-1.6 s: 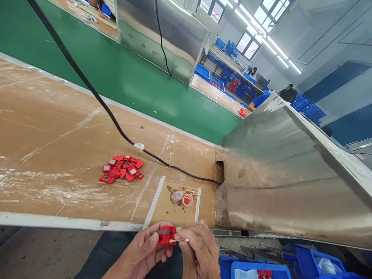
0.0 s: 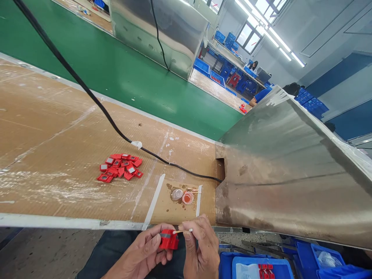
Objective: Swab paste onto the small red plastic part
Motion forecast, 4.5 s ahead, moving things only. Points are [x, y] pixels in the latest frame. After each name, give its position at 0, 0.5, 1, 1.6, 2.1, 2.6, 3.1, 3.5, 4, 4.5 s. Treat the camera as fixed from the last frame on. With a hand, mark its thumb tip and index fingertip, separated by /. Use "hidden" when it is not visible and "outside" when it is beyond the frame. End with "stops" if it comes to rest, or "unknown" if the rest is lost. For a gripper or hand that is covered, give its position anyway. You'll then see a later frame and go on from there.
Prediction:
stack of small red plastic parts: [169, 239] [168, 239] [168, 239] [168, 234] [168, 230] [167, 230] [167, 234] [166, 234] [163, 230] [151, 226]
wooden cotton swab: [183, 231] [180, 242] [179, 240] [174, 245] [175, 241] [174, 237] [175, 240] [185, 228] [200, 205] [192, 201]
right hand: [190, 232]/[179, 229] [187, 248]/[178, 239] [185, 245]/[177, 236] [181, 248]/[174, 242] [182, 246]/[175, 241] [181, 245]/[175, 239] [182, 242]/[174, 235] [192, 231]/[184, 227] [205, 208]/[201, 205] [196, 203]/[192, 200]

